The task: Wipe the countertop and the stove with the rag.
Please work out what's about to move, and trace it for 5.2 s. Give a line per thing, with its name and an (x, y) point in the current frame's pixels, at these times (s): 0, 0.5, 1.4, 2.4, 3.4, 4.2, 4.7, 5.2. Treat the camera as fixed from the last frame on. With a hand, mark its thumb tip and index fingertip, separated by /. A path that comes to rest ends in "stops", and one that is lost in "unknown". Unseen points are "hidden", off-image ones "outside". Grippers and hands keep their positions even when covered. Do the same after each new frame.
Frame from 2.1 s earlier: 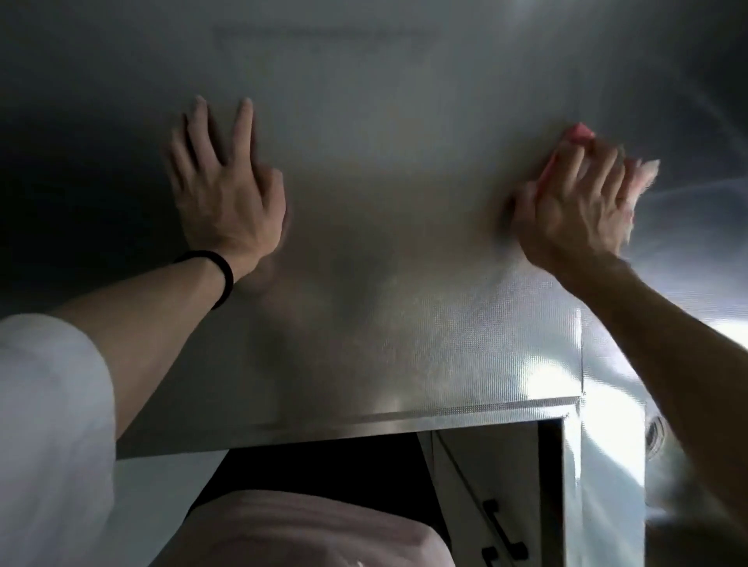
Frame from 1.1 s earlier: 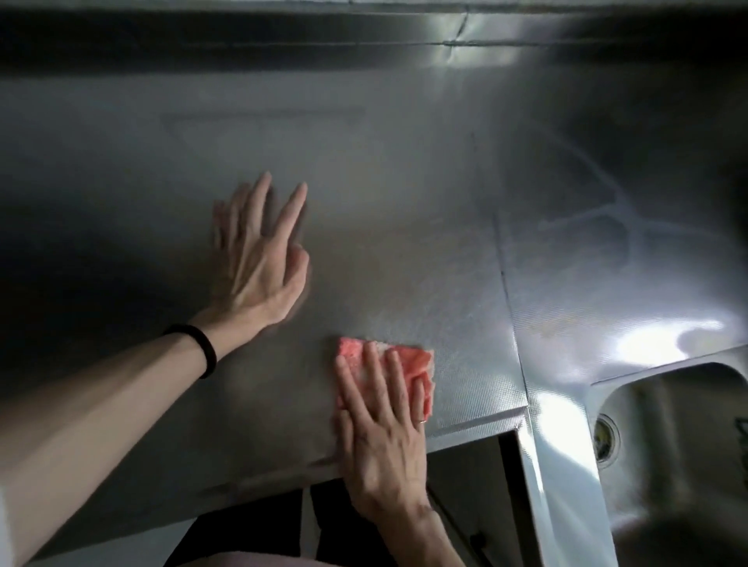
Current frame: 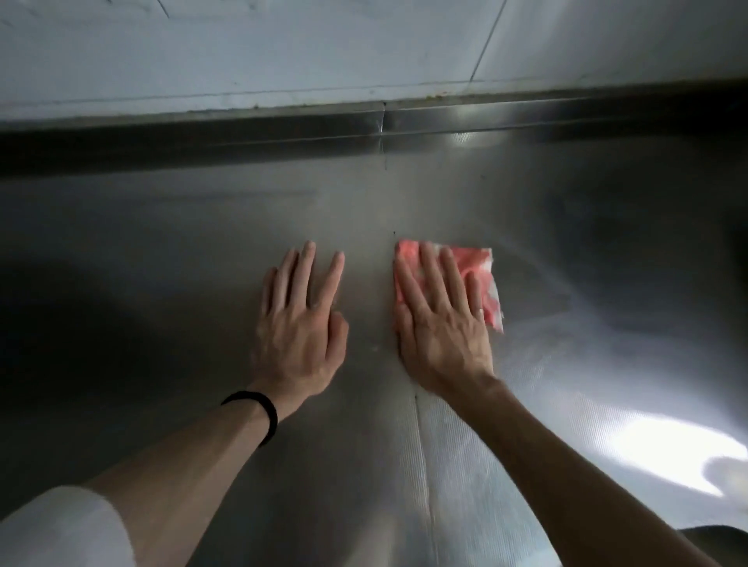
pink and white rag: (448, 285) (438, 253) (477, 301) (535, 466) (635, 397) (532, 351) (652, 270) (472, 310)
left hand: (335, 311)/(333, 253) (334, 314)/(331, 254) (333, 314)/(333, 254) (388, 325)/(395, 269) (394, 329)/(396, 272) stops
right hand: (404, 303)/(408, 256) (395, 275)/(400, 230) (427, 315)/(441, 271) (476, 462)/(513, 418) (582, 398)/(602, 354) (483, 366)/(496, 318) (600, 257)/(630, 225) (430, 336)/(422, 290)

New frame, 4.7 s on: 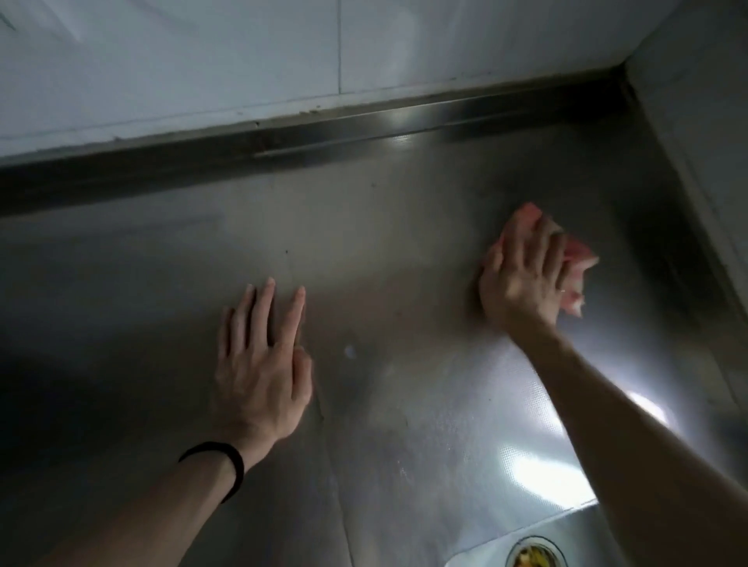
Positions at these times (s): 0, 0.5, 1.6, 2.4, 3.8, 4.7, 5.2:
pink and white rag: (541, 257) (369, 320) (416, 273) (440, 225) (654, 320) (698, 378) (409, 509)
left hand: (294, 349)/(290, 292) (296, 350)/(293, 292) (342, 325)/(348, 271) (349, 326)/(346, 269) stops
right hand: (495, 250)/(519, 215) (329, 353)/(318, 306) (377, 298)/(374, 253) (406, 257)/(399, 214) (615, 312)/(646, 281) (655, 366)/(685, 335) (342, 546)/(369, 474)

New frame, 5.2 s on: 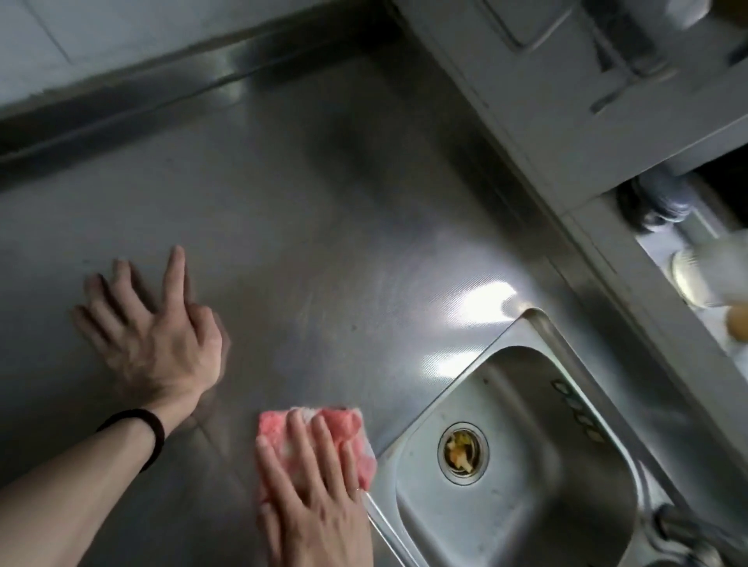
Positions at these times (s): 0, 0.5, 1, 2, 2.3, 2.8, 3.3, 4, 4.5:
pink and white rag: (313, 452) (518, 284) (455, 345) outside outside outside outside outside outside
left hand: (192, 310)/(170, 256) (198, 312)/(171, 256) (193, 313)/(171, 260) (314, 544)/(354, 482) (313, 538)/(355, 482) (314, 539)/(355, 481) (313, 548)/(352, 481) outside outside
right hand: (258, 515)/(262, 441) (490, 285)/(501, 257) (433, 354)/(459, 325) outside outside/(377, 552) outside outside outside outside

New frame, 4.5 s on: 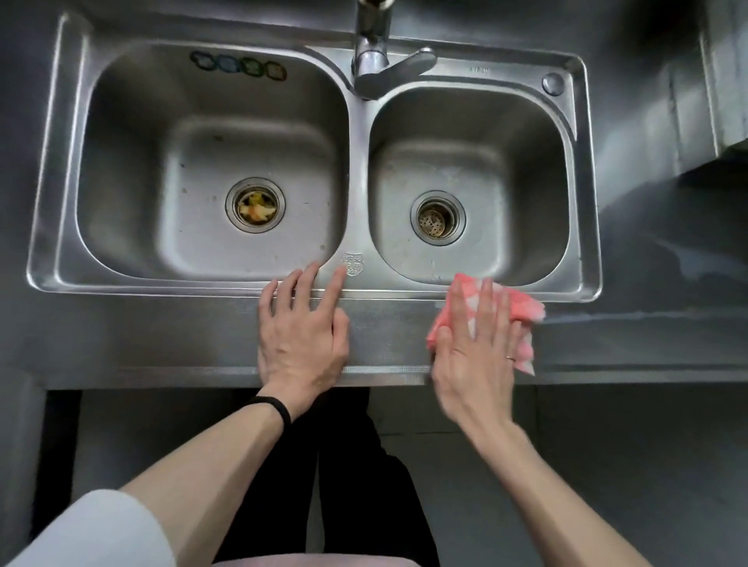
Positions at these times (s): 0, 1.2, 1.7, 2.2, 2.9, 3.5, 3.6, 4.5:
pink and white rag: (487, 321) (464, 311) (398, 325) (572, 335) (626, 337) (650, 184) (653, 187) (655, 232)
left hand: (334, 310)/(334, 268) (334, 311)/(333, 268) (335, 311)/(335, 270) (332, 310)/(332, 269) (557, 297)/(545, 257) stops
right hand: (446, 331)/(463, 284) (433, 315)/(431, 289) (355, 346)/(369, 296) (537, 354)/(552, 305) (591, 358)/(600, 311) (617, 195)/(628, 153) (619, 205)/(632, 161) (621, 251)/(635, 205)

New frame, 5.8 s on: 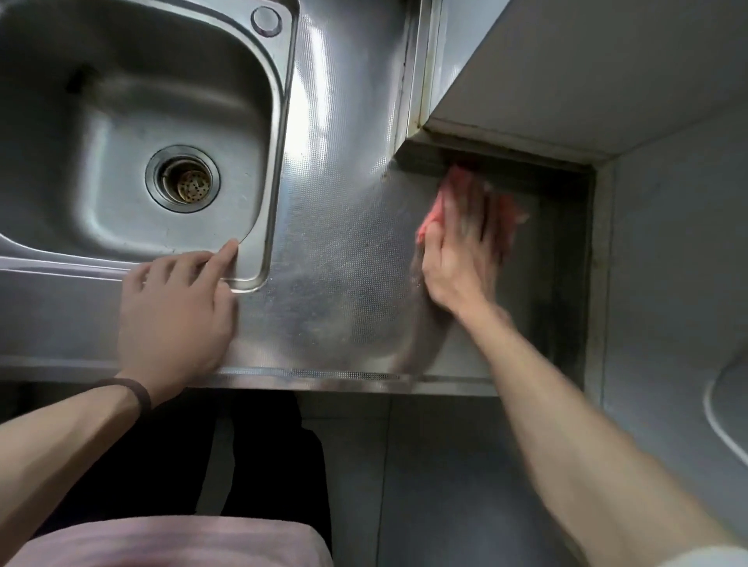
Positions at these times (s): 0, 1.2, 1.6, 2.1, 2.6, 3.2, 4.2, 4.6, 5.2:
pink and white rag: (470, 216) (517, 342) (326, 342) (530, 252) (299, 286) (334, 178) (519, 270) (352, 191) outside
left hand: (219, 283)/(222, 242) (218, 282)/(220, 244) (218, 284)/(222, 243) (220, 285)/(223, 243) (223, 284)/(225, 245) (224, 284)/(226, 247) (225, 289)/(224, 249) (224, 291)/(226, 249) (227, 297)/(228, 257)
right hand: (437, 229)/(458, 187) (486, 345)/(514, 311) (277, 368)/(297, 307) (505, 267)/(519, 251) (254, 316)/(263, 257) (295, 192)/(314, 141) (486, 261)/(500, 264) (314, 219)/(326, 161) outside

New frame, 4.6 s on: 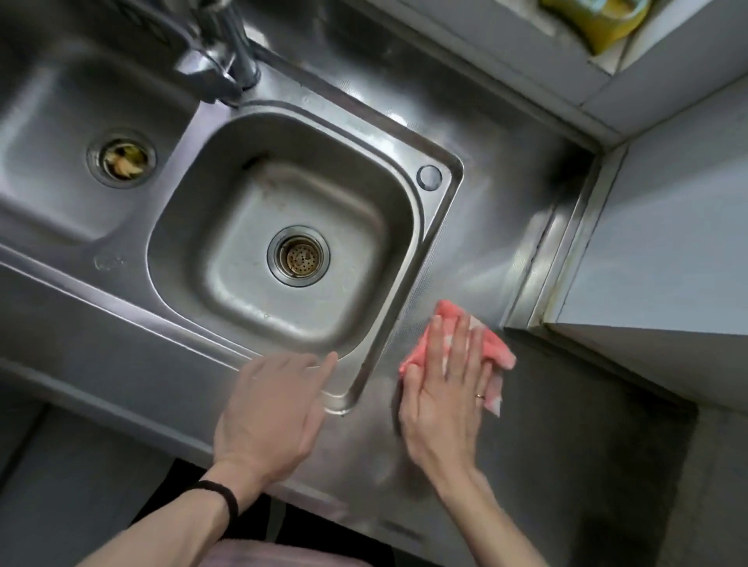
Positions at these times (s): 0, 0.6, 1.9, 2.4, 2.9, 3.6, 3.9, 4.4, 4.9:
pink and white rag: (458, 354) (487, 150) (392, 462) (391, 356) (192, 366) (156, 167) (193, 139) (144, 284) (217, 326)
left hand: (312, 400)/(324, 355) (312, 406)/(322, 362) (313, 403)/(322, 361) (240, 378)/(258, 327) (33, 259)/(53, 223) (38, 264)/(62, 254) (36, 263)/(60, 253) (30, 265)/(58, 255) (24, 257)/(56, 253)
right hand: (415, 365)/(442, 317) (450, 160)/(473, 112) (354, 481)/(363, 429) (355, 370)/(368, 331) (147, 373)/(175, 322) (132, 192)/(160, 148) (172, 147)/(227, 124) (141, 288)/(132, 275) (198, 314)/(208, 304)

